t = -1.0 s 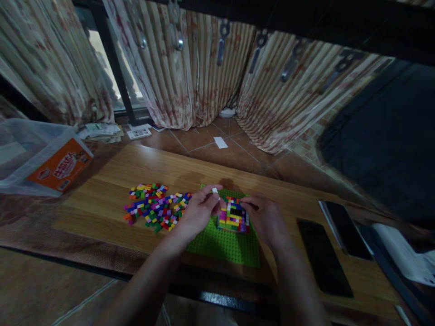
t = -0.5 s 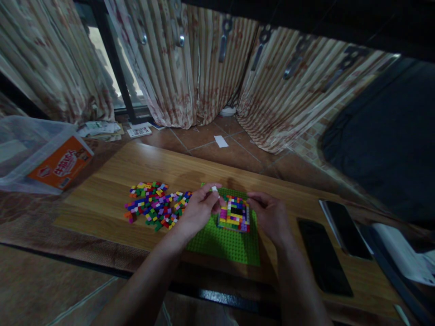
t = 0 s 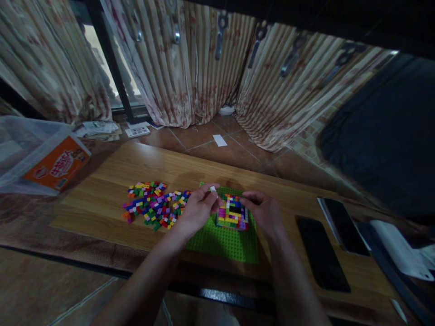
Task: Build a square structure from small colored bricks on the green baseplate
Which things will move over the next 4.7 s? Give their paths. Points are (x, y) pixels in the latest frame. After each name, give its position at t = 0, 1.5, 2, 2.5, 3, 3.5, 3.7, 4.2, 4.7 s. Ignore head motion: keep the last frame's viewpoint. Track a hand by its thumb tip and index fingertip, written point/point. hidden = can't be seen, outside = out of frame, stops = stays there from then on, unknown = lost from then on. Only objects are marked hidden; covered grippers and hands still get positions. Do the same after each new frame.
white brick: (213, 189) (250, 196) (246, 201) (246, 200) (245, 202) (245, 201) hidden hidden hidden
left hand: (219, 193)/(221, 187) (227, 195)/(225, 190) (226, 199)/(226, 193) (226, 199)/(227, 194) (224, 200)/(226, 194) (223, 200)/(226, 194) (223, 200)/(225, 194) (188, 185)/(191, 180) (188, 199)/(196, 197)
right hand: (241, 199)/(242, 196) (257, 196)/(251, 200) (249, 202)/(247, 208) (249, 199)/(247, 207) (247, 201)/(245, 212) (244, 200)/(245, 200) (243, 200)/(243, 198) (252, 198)/(248, 195) (257, 195)/(255, 197)

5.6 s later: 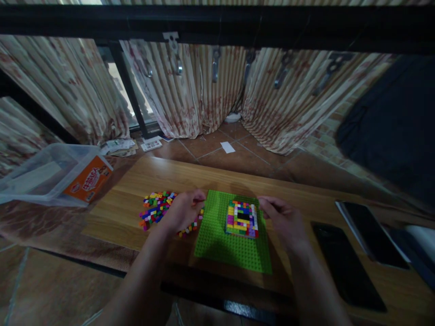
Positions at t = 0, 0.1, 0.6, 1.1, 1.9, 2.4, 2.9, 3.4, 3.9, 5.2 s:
small orange-red brick: hidden hidden (233, 205) (231, 200) (223, 198) (221, 198) (219, 198) (217, 197) stops
left hand: (203, 205)/(206, 206) (212, 202)/(212, 200) (240, 212)/(236, 206) (233, 205)/(232, 199) (228, 203)/(228, 198) (226, 202)/(227, 197) (225, 202)/(226, 197) (224, 200)/(224, 196) (223, 200)/(225, 196) (220, 202)/(224, 197)
right hand: (259, 200)/(257, 200) (254, 201)/(251, 200) (236, 208)/(233, 207) (259, 202)/(256, 193) (254, 203)/(252, 205) (251, 207)/(247, 205) (252, 208)/(247, 204) (251, 205)/(250, 204) stops

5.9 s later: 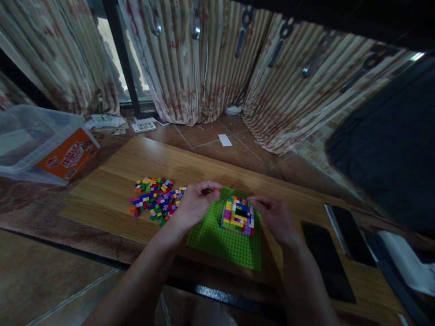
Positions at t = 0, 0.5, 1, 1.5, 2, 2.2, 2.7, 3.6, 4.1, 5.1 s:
small orange-red brick: (215, 190) (219, 190) (233, 196) (242, 204) (269, 196) (267, 202) (254, 202) (254, 200) hidden hidden
small blue brick: hidden hidden hidden hidden hidden hidden hidden hidden (243, 198) (257, 207)
left hand: (221, 195)/(224, 191) (224, 196)/(227, 191) (237, 202)/(237, 195) (247, 209)/(245, 195) (235, 201)/(237, 193) (229, 199)/(232, 192) (228, 199)/(230, 192) (225, 198)/(227, 190) (238, 202)/(239, 191) (231, 201)/(231, 195)
right hand: (249, 200)/(246, 203) (246, 202)/(246, 202) (260, 196)/(256, 194) (244, 207)/(240, 203) (271, 199)/(263, 196) (268, 202)/(263, 204) (256, 202)/(252, 203) (258, 201)/(251, 201) (248, 204)/(244, 197) (258, 211)/(253, 210)

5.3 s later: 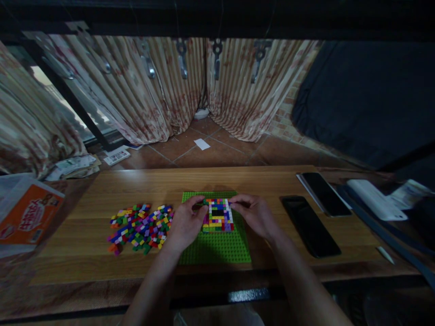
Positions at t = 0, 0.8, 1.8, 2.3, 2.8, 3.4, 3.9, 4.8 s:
left hand: (207, 206)/(208, 200) (206, 208)/(208, 201) (158, 196)/(161, 191) (160, 204)/(166, 199) (164, 207)/(172, 204) (176, 206)/(183, 206) (179, 206)/(185, 209) (175, 208)/(182, 210)
right hand: (231, 205)/(228, 204) (228, 205)/(227, 202) (203, 221)/(197, 221) (176, 236)/(170, 232) (177, 219)/(173, 219) (232, 201)/(232, 197) (231, 198)/(233, 192) (229, 198)/(233, 193)

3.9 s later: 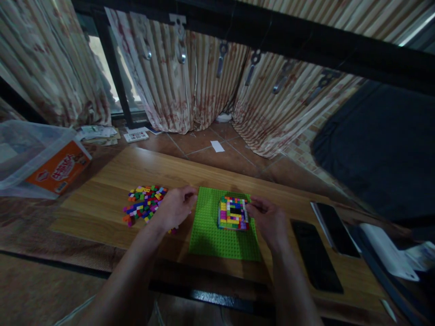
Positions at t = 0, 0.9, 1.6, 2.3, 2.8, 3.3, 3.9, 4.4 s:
small yellow brick: hidden hidden hidden (232, 203) (237, 204) (253, 208) (247, 208) (246, 208)
small green brick: hidden hidden hidden hidden (233, 204) (222, 198) stops
left hand: (198, 197)/(201, 202) (193, 198)/(198, 202) (192, 205)/(195, 208) (233, 205)/(230, 199) (236, 206)/(234, 201) (225, 200)/(222, 197) stops
right hand: (247, 204)/(249, 199) (245, 204)/(248, 200) (258, 198)/(258, 197) (230, 208)/(229, 203) (238, 207)/(234, 204) (254, 208)/(249, 211) (248, 208)/(246, 212) (246, 208)/(245, 211)

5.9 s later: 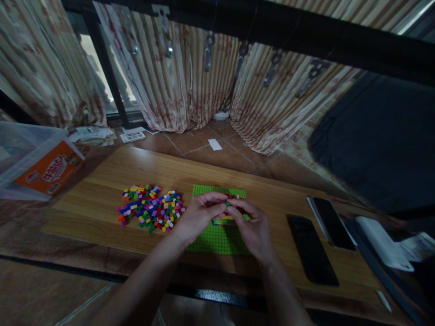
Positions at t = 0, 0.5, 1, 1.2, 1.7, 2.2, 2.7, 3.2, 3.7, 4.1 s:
small green brick: (227, 205) (251, 206) (241, 207) (240, 206) (242, 205) (241, 206) hidden hidden hidden hidden
small white brick: hidden hidden hidden hidden hidden hidden hidden hidden (182, 186) (232, 208)
left hand: (230, 207)/(230, 199) (217, 200)/(218, 196) (217, 205)/(218, 199) (217, 206)/(219, 199) (217, 206)/(218, 201) (217, 208)/(219, 203) (177, 190)/(182, 185) (167, 194)/(175, 193) (182, 187)/(185, 190) (232, 209)/(230, 210)
right hand: (229, 209)/(225, 204) (250, 206)/(250, 205) (240, 209)/(239, 207) (239, 207)/(239, 207) (242, 205)/(243, 206) (239, 206)/(241, 207) (252, 201)/(250, 206) (250, 203)/(249, 205) (251, 199)/(249, 202) (232, 211)/(230, 208)

